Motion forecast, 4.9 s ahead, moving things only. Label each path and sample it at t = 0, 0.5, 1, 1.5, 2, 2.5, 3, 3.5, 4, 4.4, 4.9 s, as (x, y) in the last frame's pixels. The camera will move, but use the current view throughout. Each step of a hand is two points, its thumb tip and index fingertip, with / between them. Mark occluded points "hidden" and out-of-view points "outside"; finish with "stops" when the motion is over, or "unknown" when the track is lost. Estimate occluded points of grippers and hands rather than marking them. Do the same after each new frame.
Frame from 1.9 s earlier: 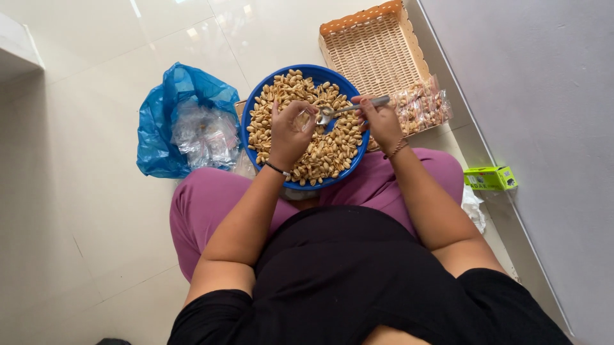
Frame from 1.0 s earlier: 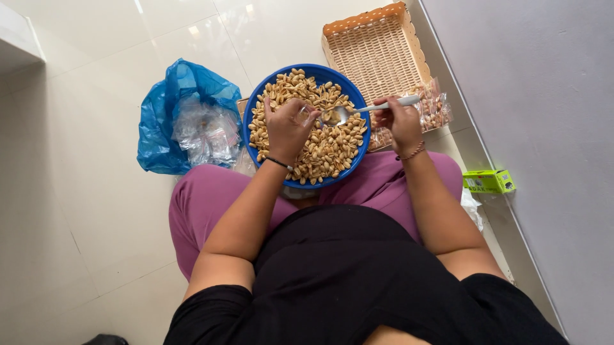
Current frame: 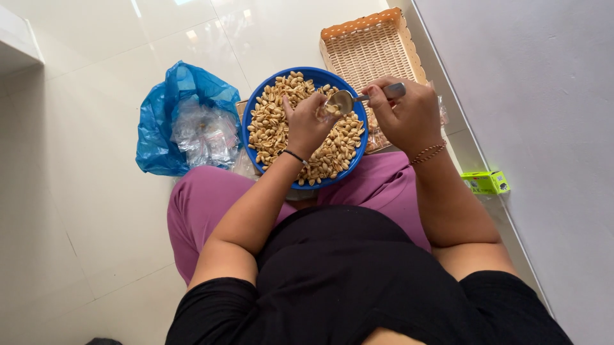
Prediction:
metal spoon: (363, 98) (371, 101) (358, 104) (346, 103) (343, 103) (368, 106) (355, 113) (377, 86) (357, 92) (352, 99) (373, 86)
small clear plastic pouch: (329, 110) (328, 111) (325, 112) (330, 110) (328, 107) (307, 113) (307, 108) (317, 105) (321, 107) (320, 107) (314, 104)
left hand: (343, 114)/(327, 106) (341, 113)/(329, 105) (337, 109)/(327, 105) (350, 111)/(333, 99) (343, 109)/(329, 95) (331, 109)/(315, 108) (328, 104)/(311, 101) (326, 104)/(313, 100) (334, 106)/(319, 100) (331, 106)/(320, 100) (330, 105)/(314, 102)
right hand: (374, 85)/(370, 92) (382, 93)/(375, 99) (369, 97)/(365, 103) (352, 97)/(353, 101) (348, 97)/(350, 100) (375, 91)/(370, 103) (372, 101)/(359, 108) (403, 66)/(388, 76) (371, 80)/(365, 90) (364, 91)/(356, 99) (391, 74)/(378, 82)

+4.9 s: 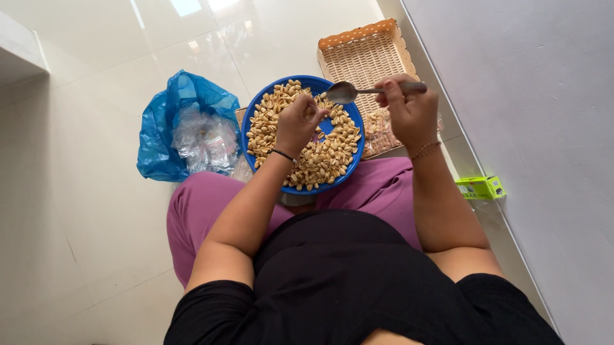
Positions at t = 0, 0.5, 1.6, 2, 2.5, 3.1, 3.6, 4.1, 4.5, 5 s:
metal spoon: (371, 91) (340, 124) (353, 99) (345, 107) (356, 100) (351, 123) (374, 104) (369, 99) (351, 136) (347, 141)
left hand: (329, 110)/(314, 107) (323, 110)/(309, 105) (331, 113)/(317, 103) (327, 109)/(318, 102) (327, 108)/(313, 103) (325, 107)/(310, 100) (318, 108)/(304, 100) (325, 111)/(311, 98) (332, 109)/(320, 87) (306, 91)/(345, 71)
right hand: (389, 79)/(376, 87) (349, 114)/(340, 120) (364, 92)/(359, 98) (356, 105)/(348, 108) (372, 93)/(359, 101) (363, 110)/(355, 117) (397, 94)/(382, 99) (392, 92)/(377, 96) (359, 148)/(356, 140) (355, 132)/(349, 116)

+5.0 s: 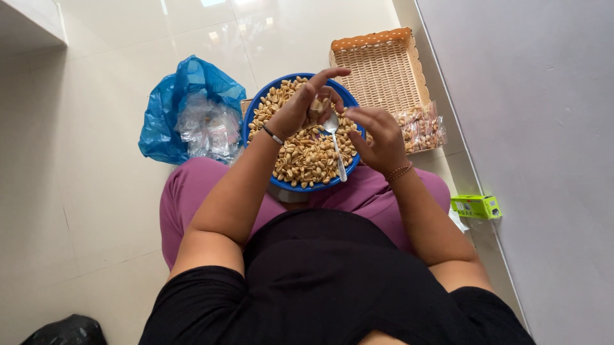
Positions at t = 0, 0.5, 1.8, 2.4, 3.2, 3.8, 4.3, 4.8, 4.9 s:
small clear plastic pouch: (319, 108) (333, 116) (335, 123) (338, 122) (342, 125) (333, 122) (335, 123) stops
left hand: (303, 84)/(346, 70) (338, 129)/(338, 112) (340, 134)/(337, 119) (341, 133)/(337, 120) (345, 136)/(342, 119) (338, 129)/(335, 114) (339, 125)/(339, 118) (341, 136)/(340, 124) (343, 139)/(339, 116)
right hand: (349, 132)/(345, 115) (338, 116)/(340, 114) (342, 124)/(343, 119) (347, 123)/(345, 118) (347, 128)/(345, 120) (341, 124)/(342, 115) stops

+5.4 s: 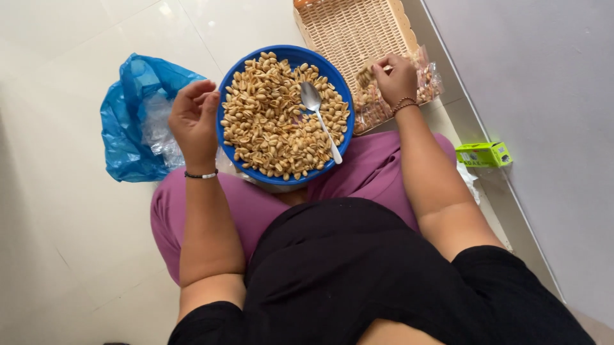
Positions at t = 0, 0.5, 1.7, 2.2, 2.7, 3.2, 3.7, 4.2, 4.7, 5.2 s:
small clear plastic pouch: hidden hidden hidden (161, 135) (156, 135) (150, 111) (233, 98) (305, 115) (310, 115) (302, 111)
left hand: (218, 95)/(208, 85) (180, 89)/(175, 81) (177, 135)/(177, 137) (152, 135)/(153, 141) (138, 137)/(141, 137) (131, 119)/(136, 117) (242, 95)/(238, 99) (309, 108)/(304, 115) (314, 114)/(307, 120) (302, 115)/(299, 111)
right hand: (376, 68)/(377, 70) (360, 89)/(362, 76) (346, 90)/(347, 84) (347, 90)/(348, 86) (349, 89)/(349, 86) (353, 83)/(353, 73) (328, 91)/(326, 84) (301, 121)/(304, 105) (315, 105)/(313, 105) (311, 116)/(306, 118)

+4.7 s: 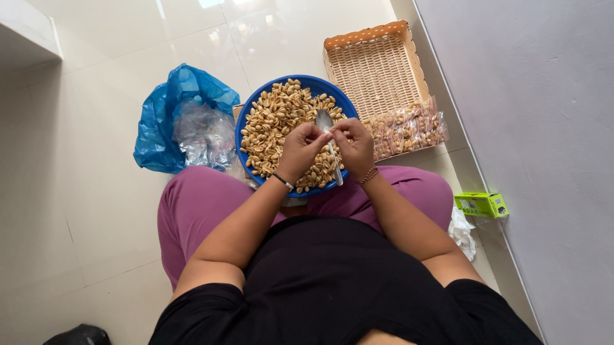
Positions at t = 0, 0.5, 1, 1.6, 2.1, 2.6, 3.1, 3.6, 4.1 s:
metal spoon: (331, 147) (331, 147) (331, 147) (331, 147) (331, 147) (331, 147) (345, 139) (347, 117) (361, 119)
small clear plastic pouch: (328, 137) (321, 133) (321, 133) (324, 135) (317, 133) (310, 124) (306, 118) (300, 119) (297, 115)
left hand: (331, 137)/(324, 141) (320, 136)/(319, 132) (320, 144)/(327, 124) (333, 134)/(329, 118) (328, 130)/(324, 122) (332, 121)/(320, 118) (326, 113)/(316, 108) (325, 116)/(312, 109) (319, 111)/(305, 107)
right hand: (334, 129)/(332, 128) (328, 139)/(324, 140) (326, 142)/(325, 140) (334, 128)/(325, 127) (331, 130)/(321, 128) (340, 145)/(343, 138) (365, 168)/(359, 153) (363, 107)/(356, 109) (384, 107)/(373, 111)

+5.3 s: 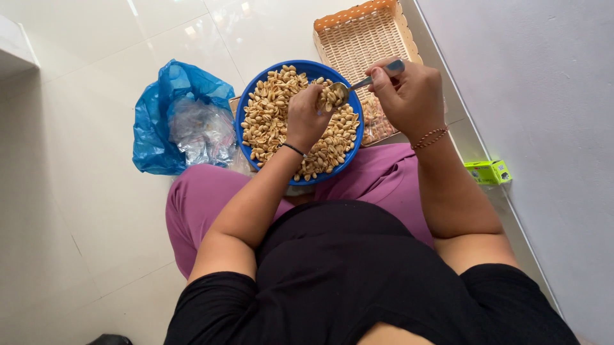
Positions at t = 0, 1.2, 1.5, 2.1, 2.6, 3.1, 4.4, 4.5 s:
metal spoon: (361, 84) (368, 91) (350, 101) (342, 107) (351, 108) (367, 106) (365, 81) (360, 83)
small clear plastic pouch: (324, 102) (323, 99) (321, 101) (318, 104) (318, 106) (305, 102) (320, 103) (321, 102)
left hand: (333, 105)/(325, 93) (338, 99)/(328, 93) (333, 95)/(327, 94) (334, 104)/(326, 98) (331, 102)/(324, 98) (328, 101)/(312, 84) (328, 108)/(322, 82) (332, 107)/(323, 82)
right hand: (375, 70)/(371, 71) (385, 84)/(374, 86) (363, 101)/(359, 98) (357, 110)/(352, 106) (370, 110)/(362, 108) (378, 96)/(376, 100) (384, 63)/(378, 66) (376, 69)/(371, 71)

